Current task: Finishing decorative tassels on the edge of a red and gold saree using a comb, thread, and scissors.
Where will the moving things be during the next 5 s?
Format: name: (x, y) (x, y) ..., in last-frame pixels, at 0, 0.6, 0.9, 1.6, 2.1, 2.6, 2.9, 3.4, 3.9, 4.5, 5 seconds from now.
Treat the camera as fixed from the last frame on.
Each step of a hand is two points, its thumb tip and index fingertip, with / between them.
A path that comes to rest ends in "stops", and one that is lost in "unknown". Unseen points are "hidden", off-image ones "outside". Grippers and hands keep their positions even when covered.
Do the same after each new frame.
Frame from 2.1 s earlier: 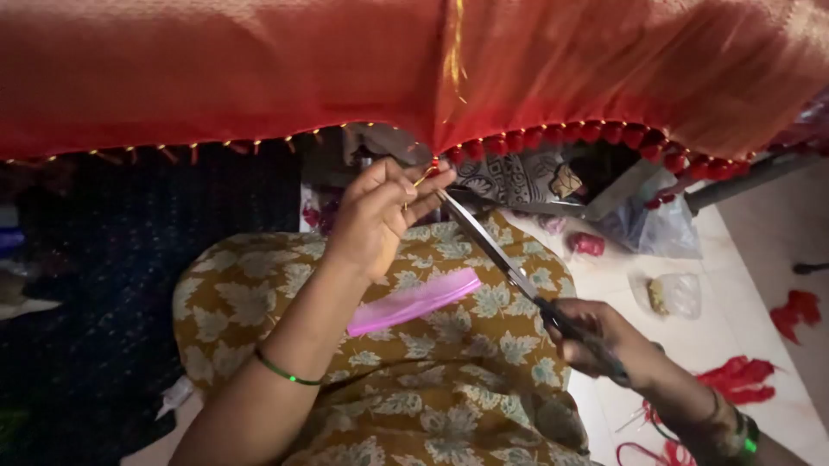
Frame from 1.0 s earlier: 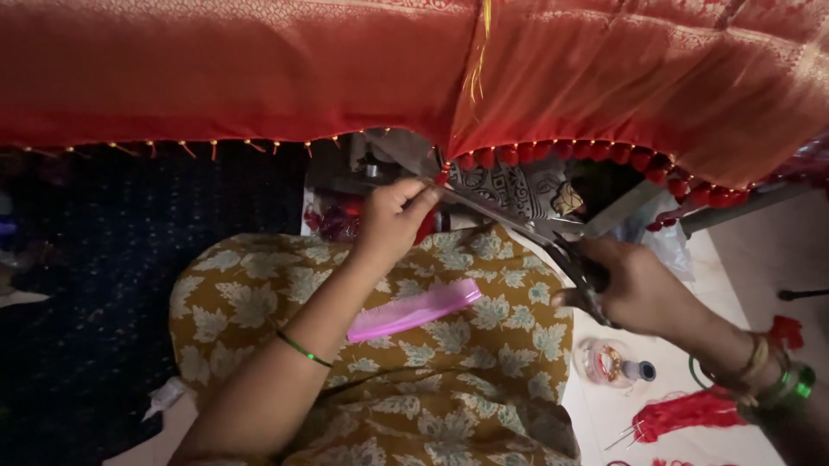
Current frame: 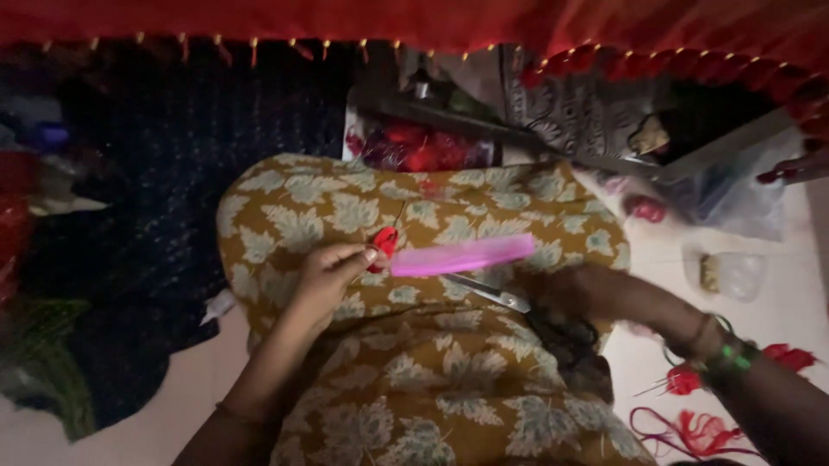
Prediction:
red and gold saree: (427, 19) (427, 19) outside outside outside (507, 3) outside outside outside outside (493, 5)
short red thread offcut with needle: (382, 247) (461, 173) hidden hidden hidden hidden hidden hidden hidden hidden hidden
red tassel thread bundle with needle: hidden hidden (612, 165) (549, 206) (550, 176) (539, 160) (533, 176) (521, 202) hidden hidden (504, 215)
left hand: (369, 255)/(381, 255) (439, 161)/(432, 112) (520, 85)/(520, 57) (516, 138)/(514, 134) (517, 154)/(516, 153) (518, 163)/(515, 163) (517, 167)/(507, 172) (542, 156)/(551, 175) (574, 137)/(571, 160) (565, 127)/(562, 151) (536, 131)/(543, 163)
right hand: (546, 314)/(535, 306) (512, 179)/(499, 147) (602, 157)/(626, 124) (558, 160)/(549, 129) (571, 161)/(555, 133) (564, 160)/(549, 135) (545, 153)/(551, 134) (615, 165)/(618, 149) (623, 156)/(632, 152) (646, 68)/(661, 84) (612, 126)/(625, 122)

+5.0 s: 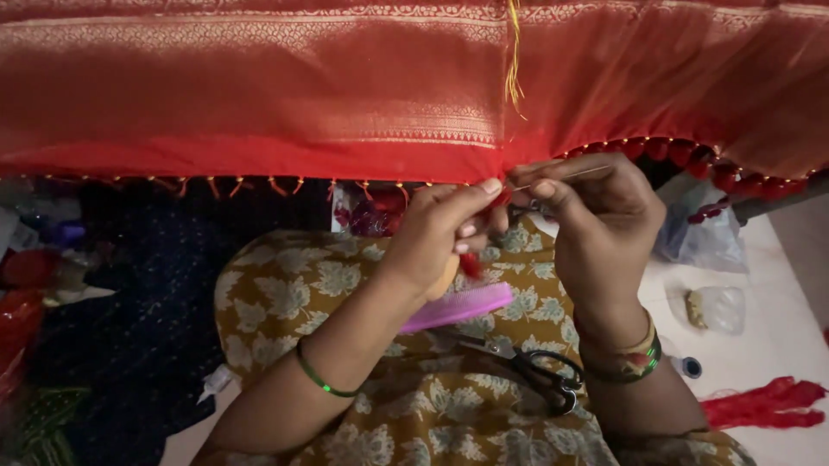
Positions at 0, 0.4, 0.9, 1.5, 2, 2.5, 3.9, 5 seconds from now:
pink plastic comb: (453, 308) (453, 308) (453, 308) (453, 308) (453, 308) (453, 308) (453, 308) (523, 264)
red and gold saree: (440, 88) (437, 96) (441, 105) (448, 94) (442, 86) (436, 74) (418, 120) (435, 108)
red tassel thread bundle with needle: (471, 261) (466, 277) (486, 239) (512, 238) (549, 266) (537, 235) (461, 243) (453, 202)
left hand: (488, 188)/(498, 213) (499, 217)/(497, 224) (500, 240)/(509, 231) (494, 240)/(499, 233) (492, 214)/(488, 199) (459, 213)/(467, 204) (469, 204)/(480, 204) (460, 175)/(469, 181)
right hand: (546, 179)/(555, 175) (543, 192)/(554, 194) (536, 247)/(546, 253) (603, 267)/(634, 273) (670, 393)/(662, 361) (651, 292)/(698, 303) (479, 215)/(458, 213) (537, 254)/(533, 254)

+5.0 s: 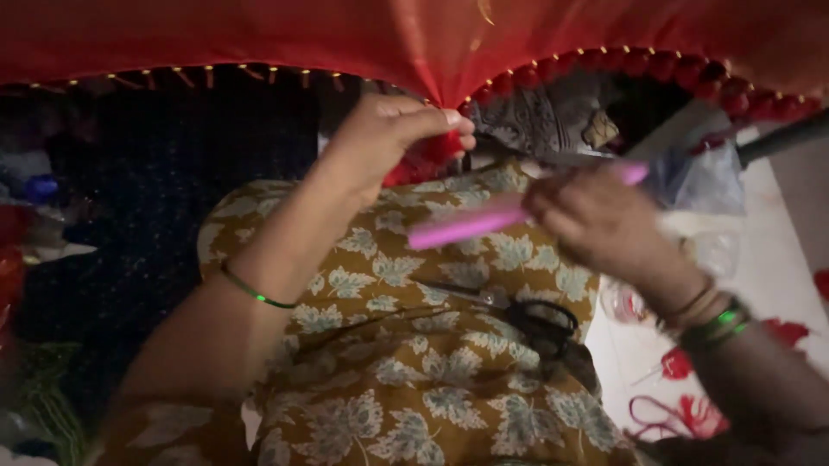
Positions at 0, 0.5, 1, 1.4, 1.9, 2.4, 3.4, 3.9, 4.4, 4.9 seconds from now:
pink plastic comb: (518, 210) (568, 128) (566, 171) (555, 171) (476, 244) (476, 244) (476, 244) (476, 244) (476, 244) (486, 235)
red and gold saree: (421, 36) (426, 11) outside (433, 4) outside outside (439, 9) outside (438, 59) (434, 41)
red tassel thread bundle with needle: (443, 145) (445, 162) (451, 162) (447, 156) (448, 158) (473, 162) (465, 181) (462, 168) (465, 170) (442, 164)
left hand: (450, 114)/(461, 122) (458, 126)/(462, 132) (459, 127)/(463, 135) (454, 124)/(459, 135) (455, 158)/(460, 156) (476, 121)/(476, 139) (454, 153)/(470, 149) (455, 153)/(466, 143) (465, 131)/(475, 133) (449, 122)/(462, 133)
right hand: (534, 203)/(529, 202) (565, 147)/(559, 117) (549, 173)/(536, 156) (552, 175)/(530, 159) (497, 174)/(499, 166) (493, 149)/(469, 175) (458, 229)/(453, 238) (469, 122)/(449, 134) (493, 188)/(485, 183) (482, 242)/(470, 230)

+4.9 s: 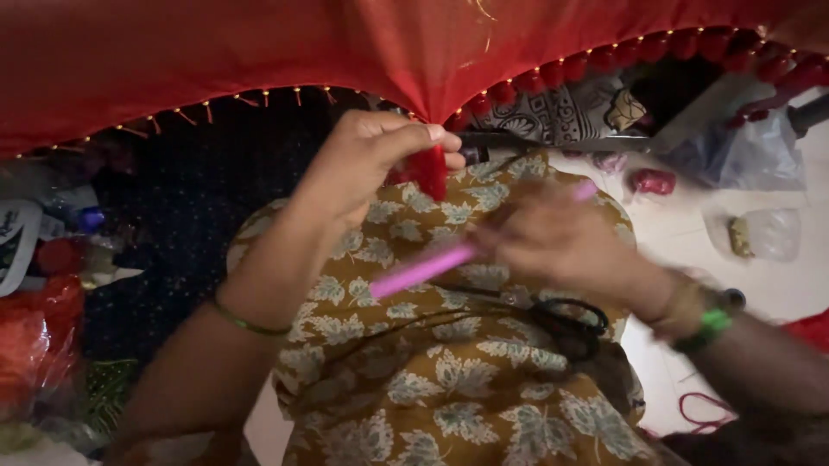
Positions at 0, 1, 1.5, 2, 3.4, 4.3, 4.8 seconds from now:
pink plastic comb: (477, 246) (550, 148) (547, 144) (502, 283) (434, 320) stops
red and gold saree: (408, 45) (422, 11) (417, 8) (400, 9) outside outside outside
red tassel thread bundle with needle: (431, 171) (454, 184) (448, 191) (441, 184) (462, 194) (459, 173) (456, 184)
left hand: (433, 127)/(450, 137) (451, 138)/(458, 148) (447, 141)/(455, 150) (443, 149)/(455, 153) (459, 159)/(466, 156) stops
right hand: (483, 247)/(467, 237) (558, 147)/(525, 131) (542, 143)/(521, 139) (512, 283)/(496, 280) (475, 240)/(467, 249) (480, 88)/(476, 64) (490, 199)/(475, 196)

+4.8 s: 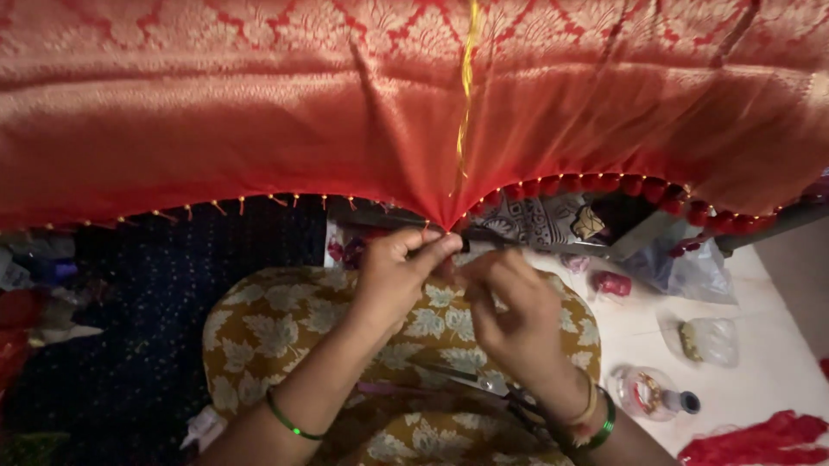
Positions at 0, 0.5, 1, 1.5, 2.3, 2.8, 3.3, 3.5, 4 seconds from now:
red and gold saree: (414, 104) (397, 122) (395, 124) (396, 123) (379, 97) (389, 103) (389, 110) (383, 108) (397, 102)
red tassel thread bundle with needle: (446, 265) (438, 260) (454, 285) (449, 262) (423, 263) (407, 263) (381, 250) (378, 256) (419, 260)
thin gold thread strand: hidden hidden hidden (443, 291) (434, 254) (428, 228) (429, 233) stops
left hand: (454, 242)/(461, 245) (426, 225)/(443, 230) (449, 246)/(462, 246) (450, 235)/(463, 240) (417, 240)/(424, 227) (418, 235)/(417, 231) (415, 238)/(416, 229) (408, 242)/(402, 237) (420, 245)/(423, 237)
right hand: (476, 284)/(463, 280) (736, 317)/(750, 303) (451, 303)/(433, 271) (449, 304)/(458, 271) (397, 225)/(391, 209) (431, 214)/(422, 206) (455, 259)/(437, 249) (390, 221)/(389, 205) (457, 245)/(442, 232)

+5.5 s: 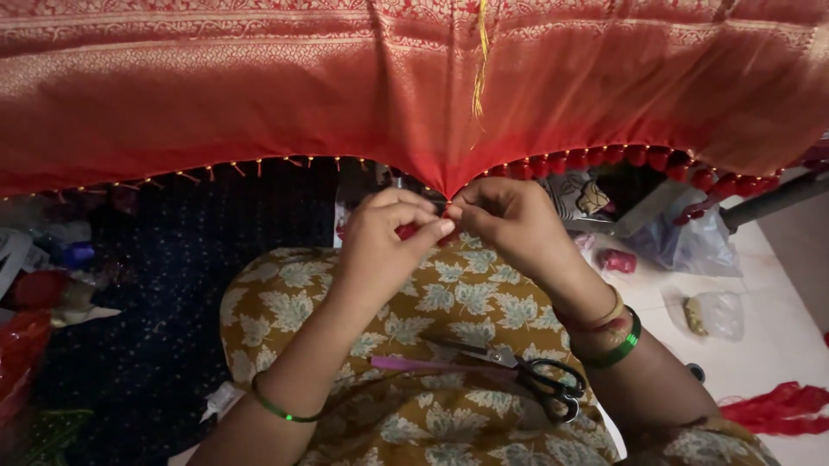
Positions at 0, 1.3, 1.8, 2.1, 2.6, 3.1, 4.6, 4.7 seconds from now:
red tassel thread bundle with needle: (422, 233) (448, 239) (445, 236) (450, 220) (448, 240) (441, 238) (404, 226) (404, 229)
thin gold thread strand: (443, 212) hidden hidden hidden hidden (443, 219) (448, 227) (457, 234)
left hand: (444, 220)/(435, 230) (437, 226)/(435, 223) (442, 232)/(444, 228) (436, 249)/(435, 241) (432, 216)/(452, 188) (427, 217)/(417, 222) (441, 225)/(434, 224) (446, 230)/(439, 225)
right hand: (455, 211)/(456, 214) (457, 230)/(442, 206) (459, 233)/(456, 217) (460, 192)/(460, 187) (458, 231)/(457, 231) (479, 233)/(454, 221) (463, 227)/(454, 209) (464, 240)/(456, 217)

